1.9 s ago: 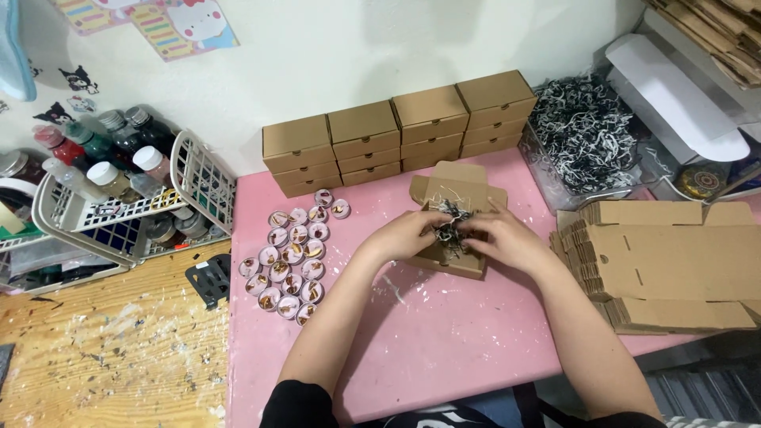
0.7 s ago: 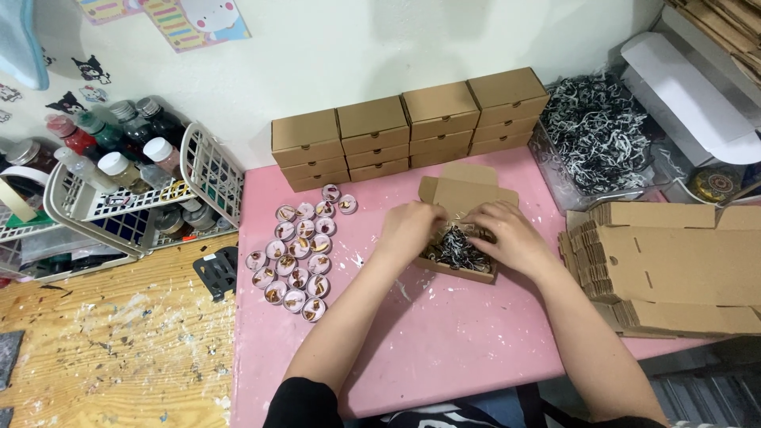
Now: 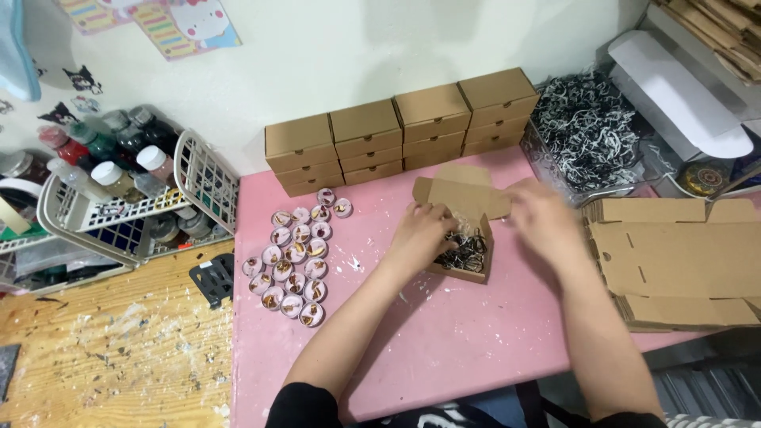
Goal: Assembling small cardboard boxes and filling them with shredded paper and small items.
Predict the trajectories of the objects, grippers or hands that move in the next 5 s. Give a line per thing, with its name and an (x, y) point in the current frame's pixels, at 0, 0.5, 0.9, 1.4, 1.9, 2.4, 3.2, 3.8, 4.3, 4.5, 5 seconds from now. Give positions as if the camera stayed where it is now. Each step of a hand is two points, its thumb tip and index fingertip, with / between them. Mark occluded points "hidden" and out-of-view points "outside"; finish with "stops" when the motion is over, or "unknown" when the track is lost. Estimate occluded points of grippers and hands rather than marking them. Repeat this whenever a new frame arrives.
small brown cardboard box: (458, 235) (459, 232) (457, 230) (456, 230) (454, 233) (440, 238) stops
bunch of black and white shredded paper: (463, 248) (468, 243) (465, 241) (462, 242) (458, 242) (429, 258) stops
small clear plastic bag: hidden hidden hidden hidden (486, 187) (428, 202) (426, 212) (421, 237) (430, 240) (432, 252) (424, 226)
left hand: (451, 247)/(453, 228) (458, 262)/(460, 254) (459, 262)/(457, 253) (458, 261)/(456, 247) (458, 260)/(462, 244) (393, 220)/(388, 198) (428, 216)/(426, 186) (425, 221)/(421, 208) (429, 225)/(430, 219) (429, 231)/(433, 222) (412, 214)/(414, 209)
right hand: (515, 209)/(506, 194) (564, 183)/(568, 167) (574, 184)/(574, 177) (572, 170)/(576, 161) (501, 175)/(506, 150) (455, 204)/(453, 190) (452, 214)/(456, 196) (445, 223)/(442, 214) (444, 230)/(447, 229) (445, 228)/(447, 226) (438, 244)/(430, 236)

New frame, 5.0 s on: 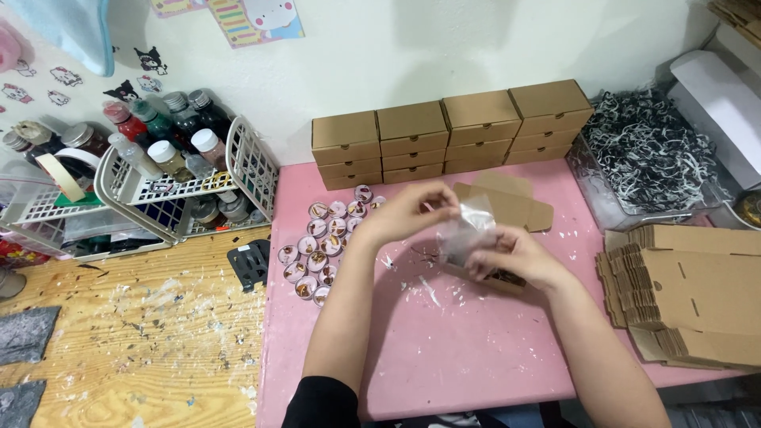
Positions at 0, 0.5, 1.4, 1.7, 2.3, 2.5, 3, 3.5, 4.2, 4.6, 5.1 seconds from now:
small clear plastic bag: (466, 232) (434, 217) (361, 157) (379, 171) (477, 280) (488, 274) (480, 277) (491, 246) (546, 207) (531, 218) (517, 230)
small round pink decorated tealight: (378, 204) (382, 206) (388, 209) (431, 205) (499, 218) (491, 226) (493, 246) (486, 247) (543, 219) (538, 229) (529, 242)
left hand: (458, 219)/(459, 214) (428, 193)/(421, 191) (371, 155)/(364, 153) (377, 164)/(373, 164) (469, 250)/(471, 245) (474, 257)/(476, 251) (481, 248)/(482, 242) (486, 228)/(484, 224) (425, 249)/(428, 242) (459, 247)/(488, 239) (471, 207)/(477, 204)
right hand: (478, 251)/(470, 243) (461, 251)/(456, 255) (394, 222)/(397, 200) (440, 220)/(440, 194) (509, 231)/(499, 205) (505, 239)/(500, 213) (501, 240)/(492, 229) (500, 238)/(494, 224) (550, 194)/(546, 188) (535, 203)/(536, 187) (513, 219)/(510, 207)

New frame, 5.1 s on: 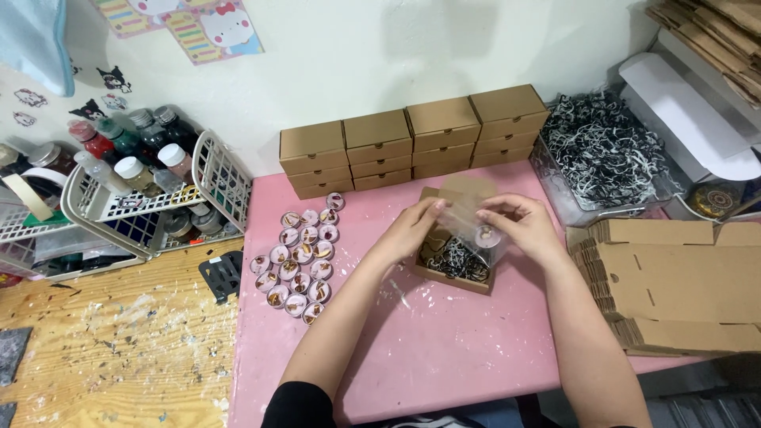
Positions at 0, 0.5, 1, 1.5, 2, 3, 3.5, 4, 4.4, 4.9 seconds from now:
small brown cardboard box: (459, 246) (459, 246) (455, 244) (454, 241) (450, 237) (450, 231) (440, 233) stops
small clear plastic bag: (474, 224) (462, 225) (448, 245) (437, 250) (433, 241) (433, 241) (433, 241) (433, 241) hidden hidden
small round pink decorated tealight: (487, 234) (468, 232) (458, 248) (446, 245) (435, 241) (435, 241) (435, 241) (435, 241) hidden hidden
left hand: (443, 207)/(450, 203) (442, 216)/(442, 209) (435, 292)/(410, 215) (446, 295)/(423, 221) (447, 290)/(419, 221) (445, 278)/(395, 218) (433, 263)/(397, 215) (435, 261)/(397, 212) (432, 260)/(397, 216) (420, 245)/(405, 218)
right hand: (484, 216)/(481, 205) (479, 226)/(475, 204) (471, 244)/(464, 224) (461, 262)/(457, 240) (473, 270)/(478, 219) (470, 223)/(483, 201) (494, 209)/(470, 203) (485, 210)/(475, 198) (469, 230)/(461, 208) (459, 245)/(453, 222)

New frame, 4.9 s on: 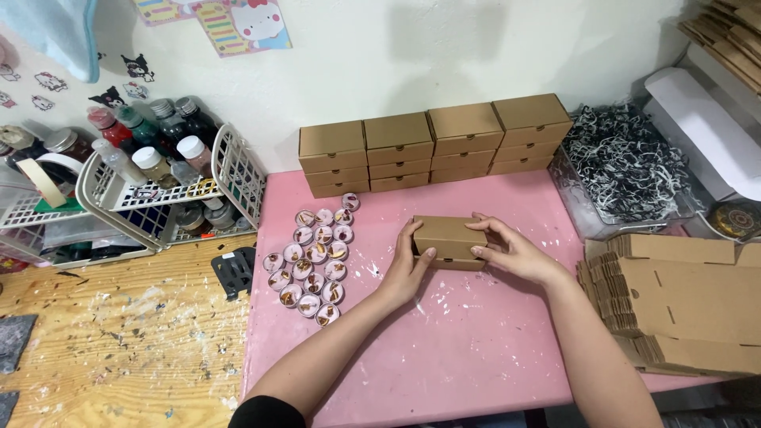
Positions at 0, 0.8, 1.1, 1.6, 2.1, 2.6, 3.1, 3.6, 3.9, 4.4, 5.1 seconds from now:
small brown cardboard box: (449, 241) (446, 240) (446, 238) (442, 217) (361, 137) (343, 125) stops
small brown cardboard box: (702, 302) (702, 302) (702, 302) (702, 302) (702, 302) (702, 302) (702, 302) outside (760, 295) outside (481, 251)
left hand: (433, 249)/(418, 221) (438, 253)/(421, 227) (439, 267)/(427, 233) (434, 250)/(410, 200) (346, 161)/(322, 130) (324, 151)/(308, 134) (340, 144)/(299, 121) (607, 278)/(617, 259) (624, 303)/(633, 277) (622, 289)/(633, 278) (437, 303)/(430, 220)
right hand: (471, 251)/(466, 228) (465, 256)/(459, 229) (465, 273)/(455, 229) (467, 243)/(462, 216) (387, 162)/(385, 135) (363, 149)/(364, 119) (393, 164)/(405, 113) (615, 248)/(644, 257) (636, 249)/(633, 255) (751, 253)/(747, 259) (464, 320)/(459, 305)

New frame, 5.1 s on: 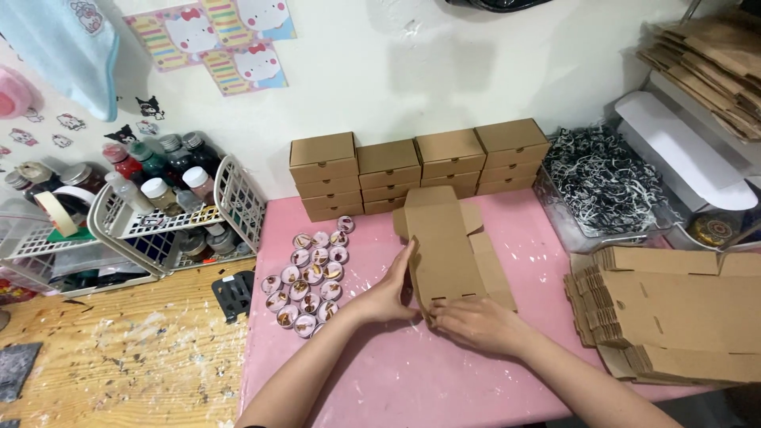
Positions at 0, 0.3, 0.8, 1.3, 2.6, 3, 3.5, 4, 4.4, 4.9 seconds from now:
small brown cardboard box: (449, 260) (444, 259) (445, 261) (450, 276) (448, 260) (450, 261) (456, 256) (466, 263) (457, 230) (456, 211)
left hand: (417, 315)/(408, 236) (429, 313)/(424, 275) (431, 298)/(425, 266) (435, 312)/(434, 263) (440, 301)/(435, 289) (439, 297)/(433, 297) (443, 302)/(445, 290) (444, 311)/(452, 300) (450, 275)/(451, 264) (473, 260)/(475, 226)
right hand: (441, 331)/(437, 317) (447, 331)/(445, 329) (490, 283)/(491, 248) (463, 313)/(463, 244) (465, 290)/(466, 284) (460, 315)/(477, 311) (475, 279)/(472, 261) (501, 249)/(518, 223) (494, 224)/(502, 195) (593, 208)/(620, 169)

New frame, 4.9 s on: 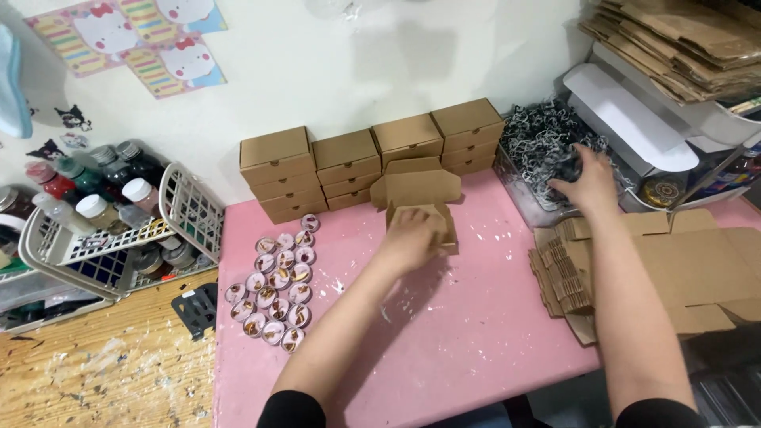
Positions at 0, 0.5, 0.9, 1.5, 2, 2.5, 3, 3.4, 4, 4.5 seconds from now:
bunch of black and white shredded paper: hidden (548, 167) (529, 174) (468, 155) (440, 201) (414, 202) (417, 209) (420, 222) (415, 222) (414, 229)
left hand: (440, 254)/(438, 219) (537, 185)/(536, 145) (516, 172)/(519, 166) (447, 160)/(452, 164) (429, 205)/(434, 204) (414, 203)/(418, 206) (407, 215)/(412, 209) (357, 230)/(349, 219) (407, 221)/(411, 210) (403, 226)/(407, 218)
right hand: (550, 190)/(572, 150) (548, 178)/(543, 168) (540, 189)/(539, 176) (566, 172)/(581, 149) (466, 184)/(455, 175) (566, 173)/(578, 151) (431, 219)/(425, 207) (437, 224)/(431, 216) (423, 222)/(420, 207) (438, 227)/(430, 221)

